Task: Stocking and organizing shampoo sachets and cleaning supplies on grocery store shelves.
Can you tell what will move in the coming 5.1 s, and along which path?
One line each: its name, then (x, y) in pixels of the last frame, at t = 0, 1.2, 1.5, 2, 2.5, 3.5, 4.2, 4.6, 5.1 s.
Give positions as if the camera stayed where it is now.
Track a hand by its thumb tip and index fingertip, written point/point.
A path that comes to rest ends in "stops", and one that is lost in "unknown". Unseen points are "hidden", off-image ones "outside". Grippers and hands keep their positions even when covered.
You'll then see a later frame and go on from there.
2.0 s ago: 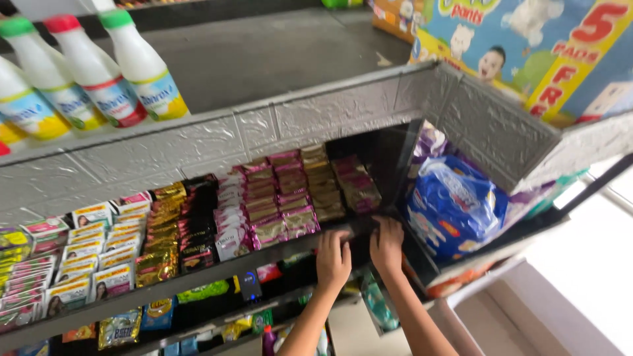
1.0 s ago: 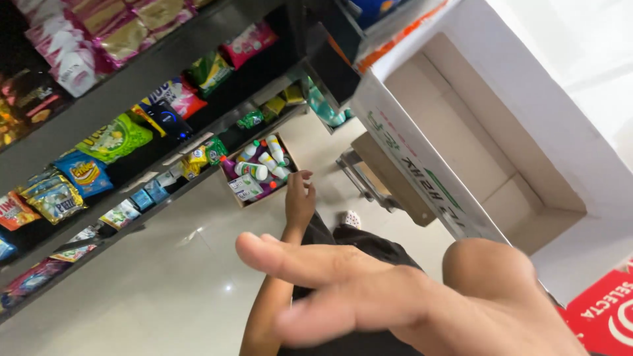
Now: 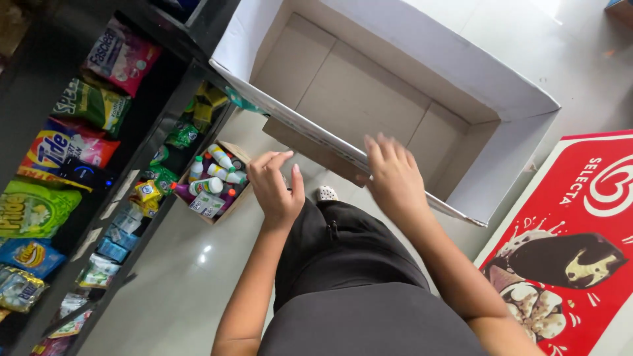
empty white cardboard box: (376, 107) (221, 271) (168, 355) outside outside outside outside outside outside
left hand: (294, 164)/(287, 152) outside outside outside outside outside outside outside outside
right hand: (363, 168)/(366, 135) (303, 276)/(304, 284) (253, 331)/(254, 333) (183, 354)/outside outside outside outside outside outside

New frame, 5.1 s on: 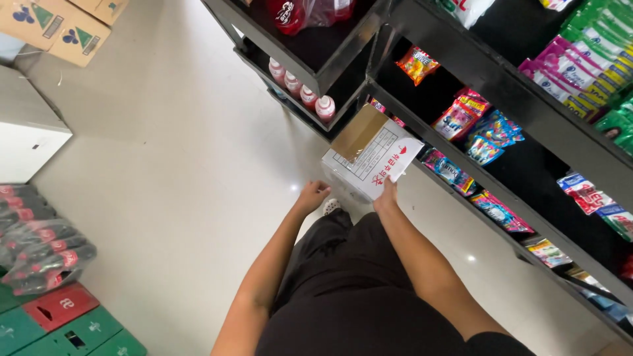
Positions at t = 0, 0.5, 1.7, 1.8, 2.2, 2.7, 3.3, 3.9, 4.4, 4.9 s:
empty white cardboard box: (371, 155) (368, 138) (358, 119) (344, 118) stops
left hand: (330, 190)/(328, 187) (323, 185)/(320, 186) (331, 184)/(327, 185) (336, 180)/(333, 180) (361, 188)/(363, 187) (405, 272)/(401, 269) (446, 347)/(444, 341) outside outside outside/(509, 354)
right hand: (388, 176)/(389, 172) (379, 166)/(378, 161) (361, 164)/(362, 155) (361, 168)/(360, 159) (386, 210)/(379, 203) (419, 317)/(418, 310) outside outside outside outside

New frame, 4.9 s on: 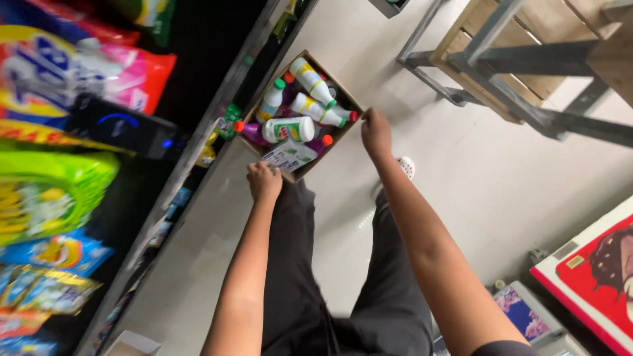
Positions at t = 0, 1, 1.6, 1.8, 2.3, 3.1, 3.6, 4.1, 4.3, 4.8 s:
brown cardboard box of cleaning bottles: (299, 117) (294, 144) (292, 167) (291, 167) (310, 175) (300, 181) (304, 194) (307, 200) (309, 203) (331, 204)
left hand: (279, 172)/(268, 168) (361, 139)/(360, 130) (358, 159)/(360, 148) (359, 156)/(360, 147) (201, 220)/(208, 227) (220, 222)/(207, 216) (216, 233)/(224, 228) (203, 238)/(222, 228) (193, 235)/(217, 222) (219, 217)/(222, 209)
right hand: (366, 120)/(365, 116) (364, 158)/(364, 145) (363, 95)/(354, 98) (347, 82)/(336, 94) (339, 78)/(328, 90) (330, 90)/(326, 99) (313, 92)/(304, 111) (307, 103)/(303, 116) (311, 107)/(307, 121) (357, 123)/(346, 134)

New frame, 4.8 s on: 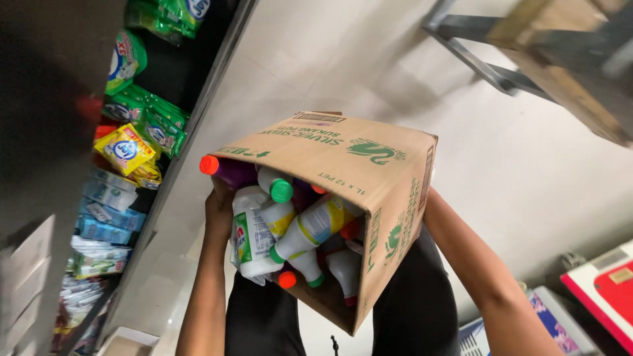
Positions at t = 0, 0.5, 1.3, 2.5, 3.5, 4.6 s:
brown cardboard box of cleaning bottles: (324, 213) (360, 239) (457, 75) outside outside hidden
left hand: (229, 188)/(234, 181) (246, 164)/(252, 165) outside outside outside outside
right hand: (382, 159)/(367, 163) (455, 199)/(433, 195) (611, 28)/(570, 31) outside unknown

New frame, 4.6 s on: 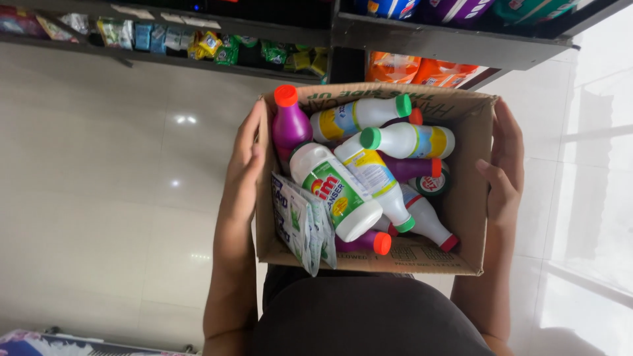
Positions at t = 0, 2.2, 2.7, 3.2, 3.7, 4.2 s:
brown cardboard box of cleaning bottles: (374, 180) (369, 163) stops
left hand: (248, 142)/(258, 105) (303, 174)/(301, 149) (308, 173)/(305, 159) (304, 184)/(302, 163) (303, 183)/(301, 162) (291, 169)/(289, 159)

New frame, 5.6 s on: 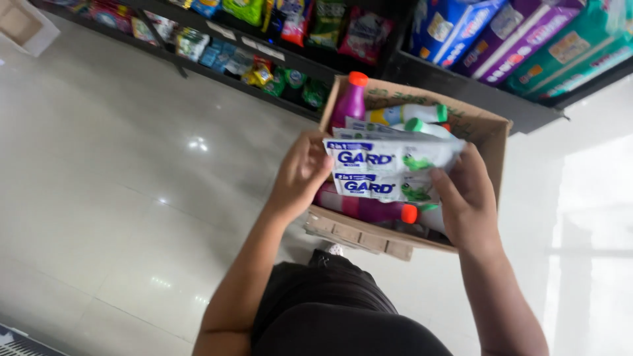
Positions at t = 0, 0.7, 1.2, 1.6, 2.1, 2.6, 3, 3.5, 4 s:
strip of Gard shampoo sachets: (388, 168) (130, 172) (79, 109) (4, 30) outside outside outside outside outside
left hand: (334, 161)/(331, 145) (123, 182)/(122, 176) (95, 148)/(87, 141) (2, 56)/(13, 60) outside outside outside outside outside
right hand: (430, 172)/(435, 145) (152, 148)/(147, 154) (78, 59)/(79, 64) outside/(19, 2) outside outside outside outside outside

